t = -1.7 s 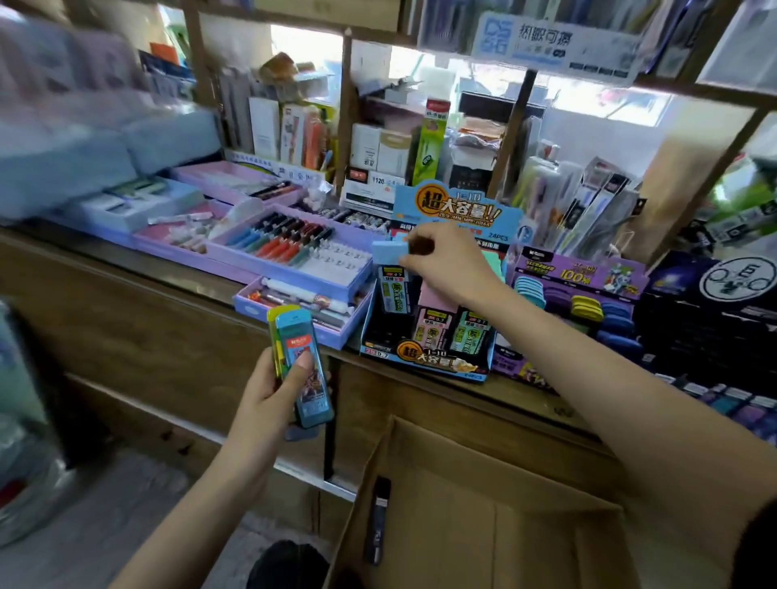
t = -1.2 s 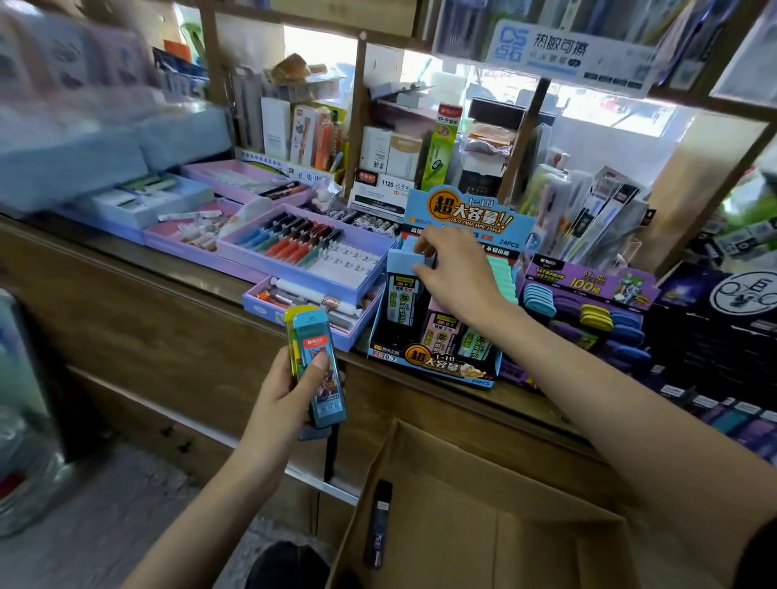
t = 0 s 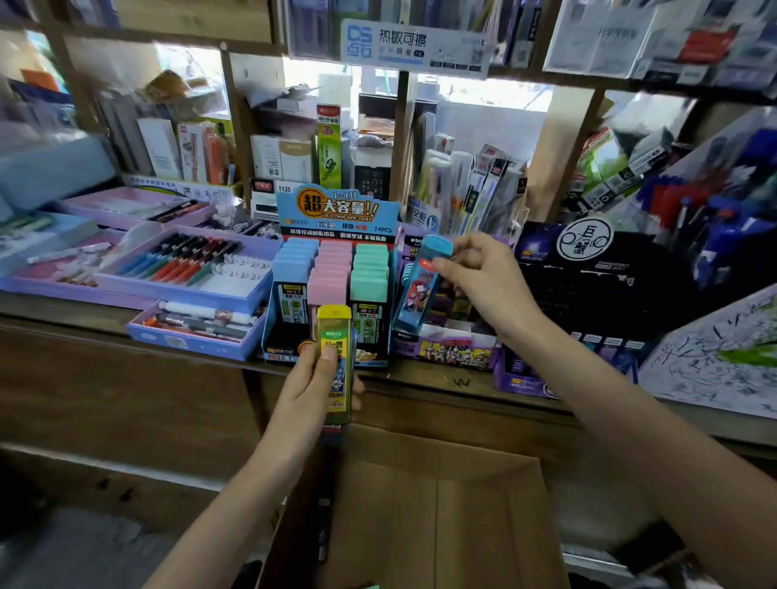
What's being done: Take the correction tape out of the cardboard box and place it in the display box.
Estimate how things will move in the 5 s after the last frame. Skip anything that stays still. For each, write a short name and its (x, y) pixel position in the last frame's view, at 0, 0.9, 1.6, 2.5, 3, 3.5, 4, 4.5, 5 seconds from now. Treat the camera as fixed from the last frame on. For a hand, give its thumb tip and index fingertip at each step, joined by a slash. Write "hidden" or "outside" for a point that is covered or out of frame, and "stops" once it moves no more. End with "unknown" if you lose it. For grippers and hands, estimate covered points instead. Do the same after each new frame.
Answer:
teal case with red cartoon label: (421, 287) (410, 304) (409, 320) (409, 320) (409, 320) (409, 320) (409, 320) (411, 305) (408, 313)
yellow cartoon case: (335, 362) (346, 374) (400, 369) (470, 288) (463, 304) stops
blue case with red cartoon label: hidden (337, 443) (383, 439) (406, 393) (408, 391) (444, 391) (513, 291) (489, 313) (489, 314)
left hand: (334, 345)/(353, 351) (346, 356)/(367, 358) (402, 351)/(415, 362) (415, 360)/(424, 368) (416, 358)/(428, 365) (451, 359)/(458, 367) (446, 361)/(437, 334) (435, 354)/(433, 333) (405, 459)/(406, 439)
right hand: (429, 259)/(441, 257) (409, 284)/(424, 262) (399, 332)/(402, 329) (469, 269)/(471, 266) (464, 287)/(476, 272) (455, 347)/(452, 347) (532, 263)/(525, 259) (499, 286)/(492, 278) (474, 435)/(465, 425)

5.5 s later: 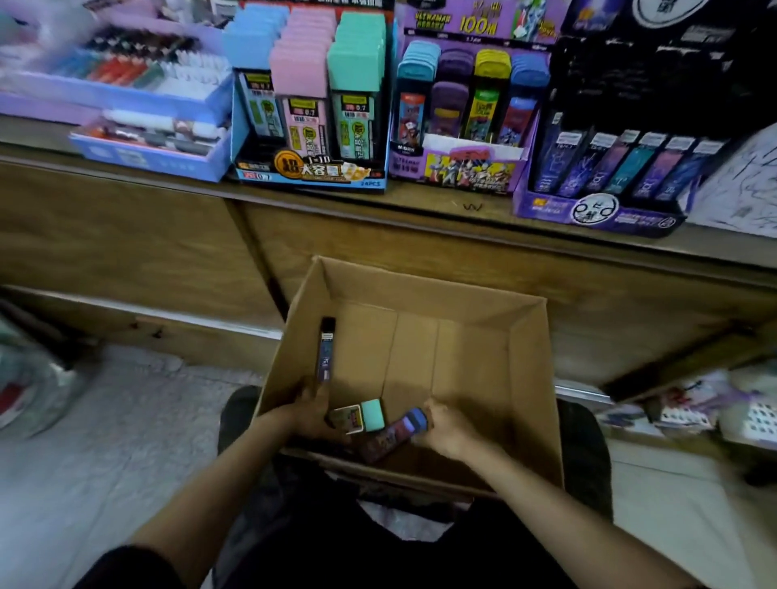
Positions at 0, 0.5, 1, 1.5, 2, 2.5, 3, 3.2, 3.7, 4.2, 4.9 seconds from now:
blue case with red cartoon label: (395, 435) (393, 430) (399, 440) (439, 358) (447, 328) (494, 261) (517, 236) (529, 226) (517, 223) (507, 208) (533, 69)
mint green capped wide case: (356, 418) (356, 415) (350, 417) (366, 356) (447, 325) (501, 257) (552, 220) (584, 203) (553, 202) (534, 180) (430, 140)
slim black and dark red tube: (353, 427) (353, 427) (363, 436) (468, 329) (490, 283) (656, 196) (644, 155) (650, 158) (628, 164) (647, 158) (647, 158)
slim purple tube with black cap: hidden hidden hidden (363, 367) (413, 334) (438, 280) (457, 255) (466, 248) (458, 244) (446, 236) (385, 206)
left hand: (350, 435)/(325, 367) (351, 441)/(353, 392) (341, 449)/(355, 414) (372, 354)/(378, 356) (436, 311)/(451, 327) (472, 268)/(473, 266) (498, 241)/(489, 240) (524, 233)/(488, 234) (498, 229)/(487, 228) (488, 220)/(483, 215) (406, 168)/(418, 179)
right hand: (412, 440)/(419, 418) (397, 438)/(404, 423) (393, 451)/(400, 435) (473, 346)/(461, 332) (474, 300)/(464, 282) (602, 225)/(615, 210) (626, 165)/(628, 150) (615, 173)/(619, 163) (619, 165)/(629, 182) (533, 181)/(528, 184) (538, 51)/(547, 35)

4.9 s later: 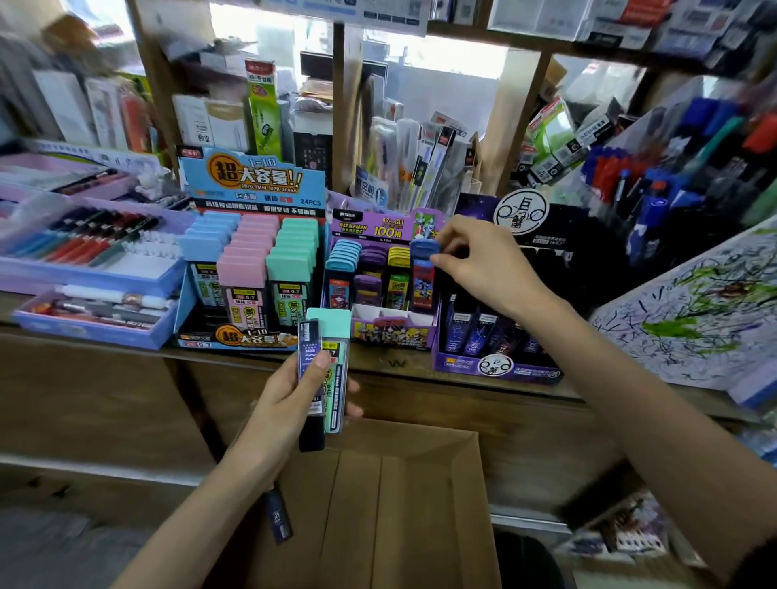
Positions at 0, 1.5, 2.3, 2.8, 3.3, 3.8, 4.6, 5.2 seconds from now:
blue case with red cartoon label: (422, 278) (424, 294) stops
mint green capped wide case: (329, 368) (392, 364) (402, 367) (415, 375) (368, 347) (371, 341) (397, 370) (351, 376)
slim black and dark red tube: (519, 334) (519, 334) (504, 333) stops
slim purple tube with black cap: (311, 383) (374, 375) (383, 378) (407, 396) (429, 348) (417, 393) (532, 327) (523, 337)
left hand: (327, 355)/(342, 352) (394, 353)/(406, 350) (404, 355)/(413, 349) (437, 386)/(434, 371) (399, 362)/(391, 331) (406, 357)/(392, 325) (412, 367)/(413, 352) (362, 372)/(366, 354)
right hand: (429, 259)/(433, 250) (537, 313)/(541, 285) (516, 302)/(516, 295) (422, 341)/(432, 316) (476, 339)/(468, 348) (432, 371)/(427, 358) (539, 313)/(545, 288) (500, 349)/(510, 369)

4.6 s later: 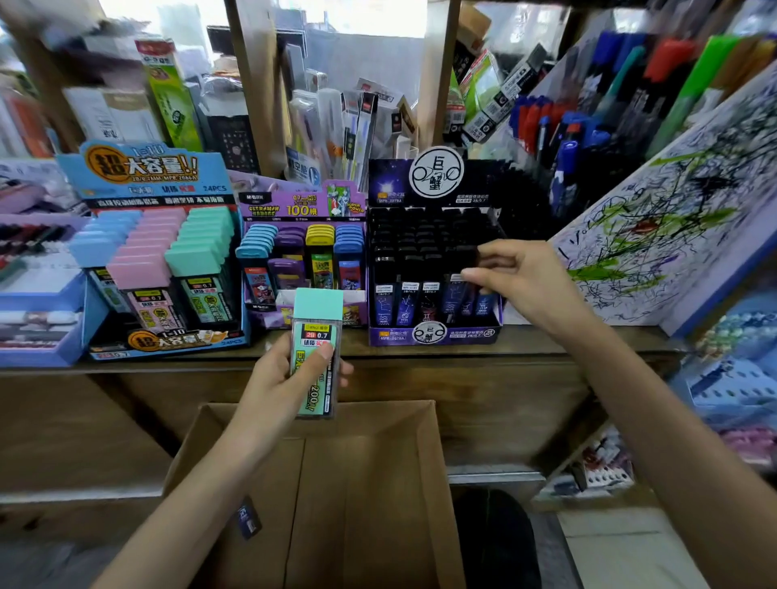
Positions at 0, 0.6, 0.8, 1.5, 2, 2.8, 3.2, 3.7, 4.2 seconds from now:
mint green capped wide case: (316, 352) (268, 365) (187, 409) (110, 494) (177, 425) (280, 364) (292, 365) (296, 363) (215, 347)
slim blue tube with black cap: (246, 515) (246, 515) (246, 515) (227, 492) (287, 430) (476, 293) (476, 294) (470, 301) (470, 301)
left hand: (327, 347)/(334, 331) (276, 359)/(286, 340) (195, 406)/(202, 391) (114, 488)/(121, 473) (181, 420)/(193, 407) (290, 360)/(298, 343) (302, 361)/(307, 340) (305, 357)/(311, 337) (225, 344)/(238, 321)
right hand: (461, 274)/(464, 248) (425, 316)/(438, 335) (329, 417)/(327, 419) (246, 505)/(258, 479) (293, 447)/(293, 421) (479, 292)/(486, 283) (481, 288)/(483, 276) (477, 297)/(491, 304) (220, 307)/(216, 295)

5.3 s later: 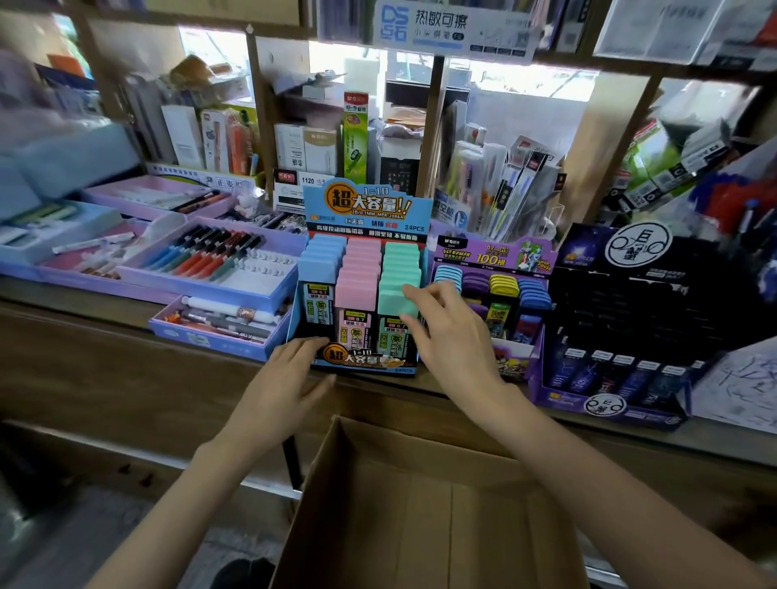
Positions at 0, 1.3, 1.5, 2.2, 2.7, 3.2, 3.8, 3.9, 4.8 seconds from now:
left hand: (335, 369)/(330, 329) (329, 242)/(334, 227) (333, 252)/(335, 230) (433, 359)/(445, 345) (458, 376)/(467, 343) (460, 367)/(470, 342) (504, 340)/(509, 302) (507, 342)/(511, 305) (604, 302)/(575, 269)
right hand: (405, 318)/(407, 288) (390, 255)/(409, 237) (383, 257)/(387, 233) (482, 310)/(485, 285) (472, 294)/(474, 283) (483, 275)/(487, 252) (525, 290)/(529, 280) (527, 290)/(526, 279) (681, 291)/(679, 281)

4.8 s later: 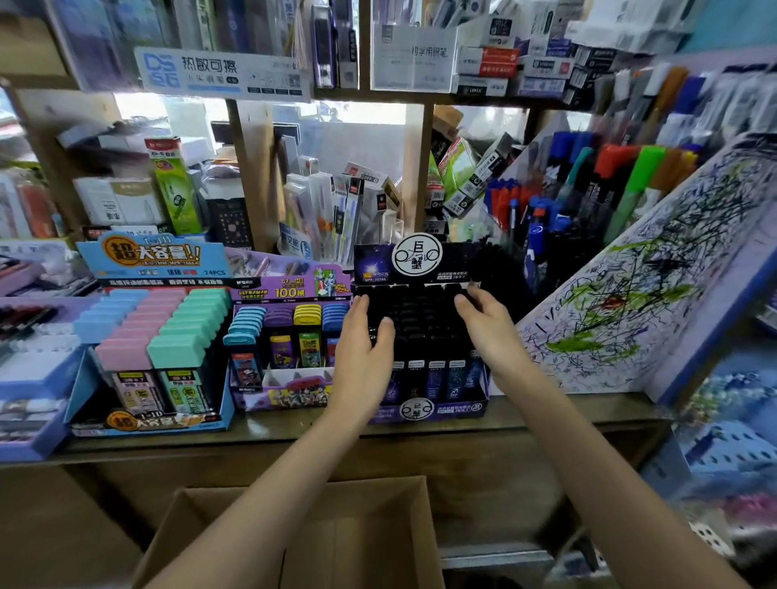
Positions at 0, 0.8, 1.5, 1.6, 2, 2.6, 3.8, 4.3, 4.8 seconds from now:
teal case with red cartoon label: (244, 366) (244, 366) (244, 352) (245, 350) (251, 369) (255, 367) (235, 364) stops
left hand: (386, 316)/(366, 288) (391, 299)/(377, 275) (275, 356)/(274, 334) (255, 367)/(256, 341) (229, 356)/(271, 344) (231, 370)/(249, 329) (151, 409)/(137, 378) (194, 454)/(189, 414) (196, 460)/(196, 421)
right hand: (457, 290)/(465, 280) (441, 288)/(454, 270) (361, 327)/(360, 302) (351, 328)/(356, 302) (354, 330)/(358, 304) (354, 331)/(358, 306) (229, 333)/(244, 312) (262, 414)/(257, 380) (294, 390)/(303, 352)

